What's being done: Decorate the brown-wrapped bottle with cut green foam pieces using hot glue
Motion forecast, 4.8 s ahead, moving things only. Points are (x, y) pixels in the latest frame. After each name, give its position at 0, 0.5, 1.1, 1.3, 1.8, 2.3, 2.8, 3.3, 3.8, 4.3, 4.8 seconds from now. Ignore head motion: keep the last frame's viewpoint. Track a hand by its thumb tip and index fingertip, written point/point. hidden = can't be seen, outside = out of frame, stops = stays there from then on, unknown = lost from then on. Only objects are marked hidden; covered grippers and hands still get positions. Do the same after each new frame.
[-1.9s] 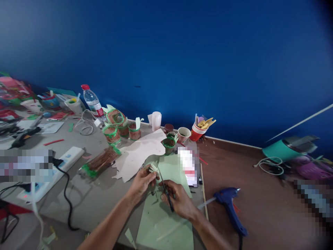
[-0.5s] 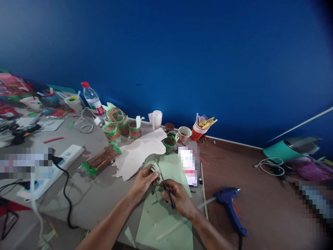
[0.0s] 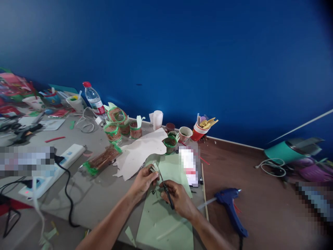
black-handled scissors: (166, 188) (165, 189) (166, 189) (166, 189) (166, 189) (166, 188) (167, 186) (166, 187) (166, 187) (170, 184) (170, 178)
left hand: (161, 172)/(156, 177) (160, 172)/(155, 178) (160, 174)/(154, 179) (160, 175)/(155, 179) (160, 174)/(155, 179) (160, 173)/(155, 178) (159, 172)/(153, 179) (161, 175)/(155, 182) (161, 175)/(155, 181) (160, 172)/(155, 178) (156, 169)/(153, 169)
right hand: (159, 194)/(159, 191) (159, 195)/(159, 192) (159, 196)/(160, 193) (159, 198)/(160, 193) (159, 195)/(159, 193) (160, 195)/(161, 193) (161, 192)/(163, 191) (160, 194)/(161, 192) (159, 195)/(161, 192) (163, 188)/(164, 185) (167, 186)/(168, 172)

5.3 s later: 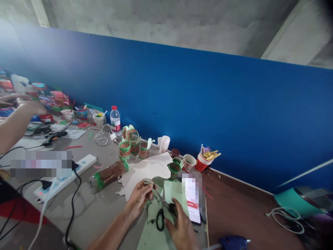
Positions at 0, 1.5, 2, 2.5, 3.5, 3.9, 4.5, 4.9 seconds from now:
black-handled scissors: (163, 206) (161, 222) stops
small light green foam cutout: (148, 183) (155, 192) hidden hidden (177, 208) (186, 202) (189, 197) (188, 198)
tall brown-wrapped bottle with green trim: (111, 174) (111, 174) (111, 174) (111, 174) (121, 171) (158, 192) (159, 193) (163, 200)
left hand: (155, 184)/(153, 186) (159, 195)/(159, 195) (163, 216)/(168, 218) (139, 184)/(144, 174) (121, 176)/(122, 169) (154, 197)/(163, 189) (156, 194)/(164, 189) (159, 199)/(166, 194)

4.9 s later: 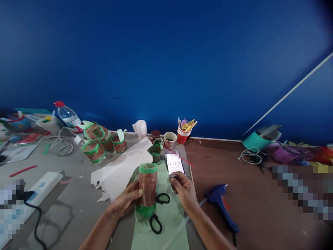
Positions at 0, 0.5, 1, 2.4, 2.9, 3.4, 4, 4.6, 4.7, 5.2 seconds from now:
tall brown-wrapped bottle with green trim: (147, 190) (147, 191) (140, 185) (141, 189) (138, 193) (142, 189) (141, 190) (141, 186) stops
blue hot glue gun: (218, 199) (218, 199) (218, 199) hidden (189, 176) (176, 182) (170, 188) (168, 192) (167, 193) (167, 195)
left hand: (141, 192)/(150, 181) (139, 193)/(149, 185) (132, 186)/(141, 179) (137, 188)/(144, 172) (137, 191)/(146, 177) (138, 188)/(146, 174) (140, 189)/(146, 173) (143, 188)/(146, 171) stops
right hand: (169, 177)/(170, 179) (168, 182)/(168, 174) (167, 186)/(164, 177) unknown

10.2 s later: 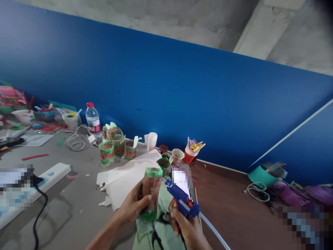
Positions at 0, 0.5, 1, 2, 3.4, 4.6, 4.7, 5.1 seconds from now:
tall brown-wrapped bottle with green trim: (150, 193) (151, 193) (151, 193) (151, 193) (151, 193) (145, 186) (145, 184) (148, 186)
blue hot glue gun: (182, 199) (182, 200) (183, 198) (184, 196) (183, 198) (176, 198) (181, 199) (214, 227)
left hand: (153, 194)/(154, 183) (153, 195)/(154, 184) (153, 194)/(156, 181) (153, 194)/(154, 184) (153, 194)/(156, 183) (146, 186)/(149, 180) (146, 186)/(149, 179) (147, 190)/(151, 182)
right hand: (172, 204)/(172, 216) (172, 204)/(171, 215) (173, 202)/(175, 217) (174, 201)/(174, 211) (171, 204)/(174, 217) (174, 208)/(172, 196) (180, 209)/(177, 198) (215, 240)/(213, 227)

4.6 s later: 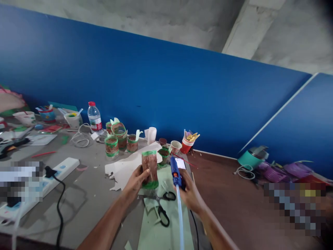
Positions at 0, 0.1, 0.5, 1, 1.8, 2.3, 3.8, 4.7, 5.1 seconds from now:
small light green foam cutout: hidden hidden hidden hidden hidden hidden (170, 164) (166, 154) (165, 154)
tall brown-wrapped bottle with green trim: (150, 169) (150, 168) (152, 169) (154, 172) (153, 173) (153, 173) (154, 175) (157, 177) (157, 177)
blue hot glue gun: (176, 174) (180, 174) (208, 197) (209, 204) (214, 208) stops
left hand: (151, 169)/(152, 165) (151, 169)/(152, 165) (152, 171)/(154, 167) (154, 173)/(156, 168) (153, 174)/(155, 169) (154, 174)/(155, 170) (155, 176)/(157, 168) (156, 177)/(160, 168) (157, 178)/(162, 169)
right hand: (175, 184)/(173, 175) (180, 185)/(177, 176) (210, 209)/(208, 200) (217, 206)/(210, 193) (168, 187)/(167, 182) (170, 187)/(167, 180) (171, 168)/(172, 164) (168, 156)/(166, 152) (168, 155)/(166, 151)

